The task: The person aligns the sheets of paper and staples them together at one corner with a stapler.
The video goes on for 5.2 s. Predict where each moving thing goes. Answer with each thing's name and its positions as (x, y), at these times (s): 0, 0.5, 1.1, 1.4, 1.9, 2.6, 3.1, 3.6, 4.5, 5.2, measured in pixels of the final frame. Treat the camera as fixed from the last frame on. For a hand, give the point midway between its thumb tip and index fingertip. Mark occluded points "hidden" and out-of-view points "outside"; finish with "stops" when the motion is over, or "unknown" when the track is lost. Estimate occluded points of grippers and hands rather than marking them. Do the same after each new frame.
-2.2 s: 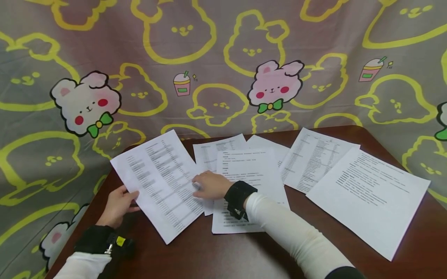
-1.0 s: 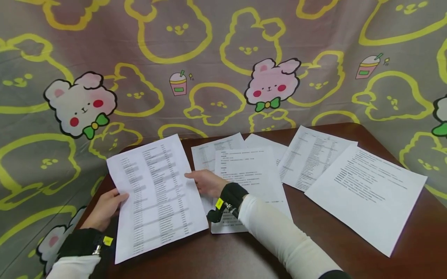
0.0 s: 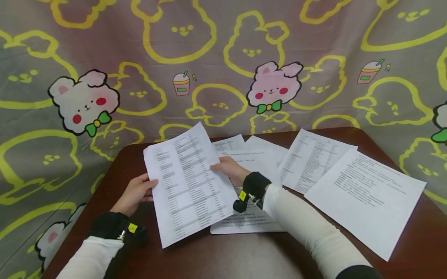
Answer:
printed sheet with shaded table: (188, 184) (213, 181) (234, 180) (240, 178) (248, 181) (250, 190) stops
left hand: (153, 174) (173, 169) (193, 168) (199, 166) (206, 168) (210, 174) (211, 175) (210, 176) (206, 176) (192, 173)
right hand: (200, 165) (221, 166) (244, 166) (251, 163) (257, 168) (260, 177) (264, 180) (264, 181) (263, 178) (254, 171)

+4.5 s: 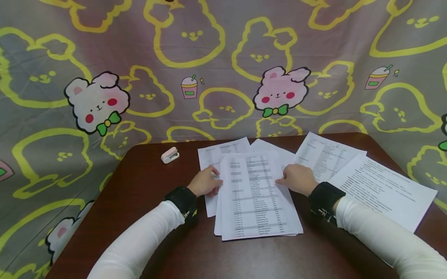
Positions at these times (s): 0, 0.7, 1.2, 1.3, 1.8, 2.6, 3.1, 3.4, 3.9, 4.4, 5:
printed sheet with shaded table: (257, 194) (257, 194) (257, 194) (257, 194) (257, 194) (257, 194) (257, 194) (257, 194) (257, 194) (256, 194) (248, 194)
left hand: (211, 177) (198, 174) (193, 171) (192, 170) (191, 162) (189, 158) (189, 157) (194, 160) (196, 165) (194, 164) (186, 162)
right hand: (268, 181) (260, 174) (247, 171) (244, 170) (236, 162) (233, 161) (232, 163) stops

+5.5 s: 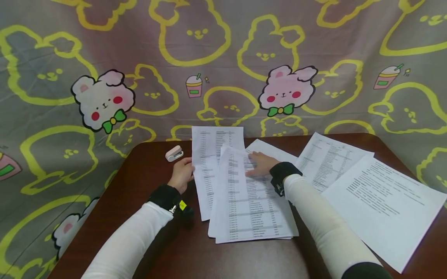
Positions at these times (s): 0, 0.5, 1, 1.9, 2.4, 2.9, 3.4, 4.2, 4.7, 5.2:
printed sheet with shaded table: (252, 194) (251, 193) (251, 194) (256, 197) (258, 206) (258, 206) (258, 206) (258, 206) (258, 206) hidden
printed sheet with shaded table: (212, 164) (206, 166) (195, 170) (175, 175) (174, 173) (171, 173) (187, 174) (218, 176) (235, 177) (250, 186)
left hand: (187, 161) (179, 161) (162, 161) (139, 165) (137, 163) (136, 161) (150, 163) (179, 164) (195, 165) (209, 171)
right hand: (237, 163) (241, 163) (240, 164) (237, 164) (225, 154) (206, 155) (202, 158) (229, 158) (245, 160) (258, 171)

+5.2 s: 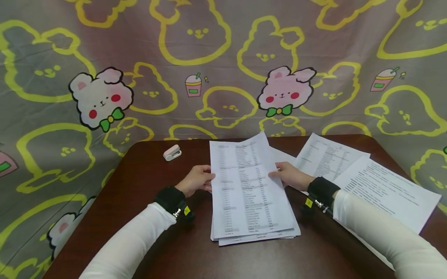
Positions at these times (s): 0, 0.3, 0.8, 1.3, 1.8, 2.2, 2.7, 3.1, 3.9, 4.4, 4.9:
printed sheet with shaded table: (248, 186) (254, 191) (255, 197) stops
left hand: (208, 171) (211, 175) (213, 181) (210, 181) (209, 183) (209, 183) (209, 184) (209, 183) (207, 192) (209, 192) (204, 201)
right hand: (256, 171) (262, 176) (263, 181) (263, 184) (266, 185) (266, 186) (266, 186) (266, 186) (270, 189) (267, 189) (272, 195)

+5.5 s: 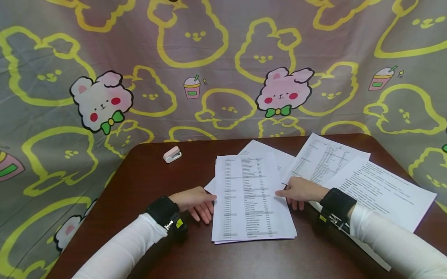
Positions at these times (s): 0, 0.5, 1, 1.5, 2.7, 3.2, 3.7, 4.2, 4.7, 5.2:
printed sheet with short table: (270, 155) (270, 155) (270, 155) (270, 155) (270, 155) (263, 150) (263, 146) (264, 142) (269, 143) (275, 144)
left hand: (206, 202) (205, 179) (210, 173) (212, 166) (214, 166) stops
right hand: (270, 196) (270, 171) (270, 154) (270, 151) (269, 154) (269, 157) (268, 156) (268, 145) (269, 135) (275, 126)

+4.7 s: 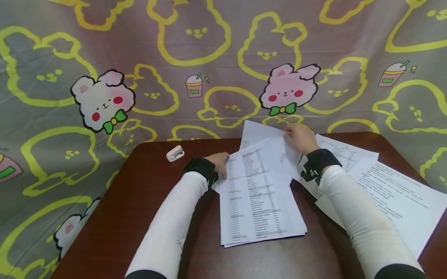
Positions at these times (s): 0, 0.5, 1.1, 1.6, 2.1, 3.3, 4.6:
printed sheet with shaded table: (258, 192) (259, 191) (257, 197) (253, 204) stops
printed sheet with short table: (273, 145) (279, 147) (290, 152) (317, 150) (347, 140) (297, 162) (275, 157)
left hand: (219, 165) (219, 166) (219, 166) (219, 166) (223, 162) (253, 157) (237, 159)
right hand: (273, 134) (279, 125) (301, 118) (336, 115) (385, 110) (318, 125) (294, 131)

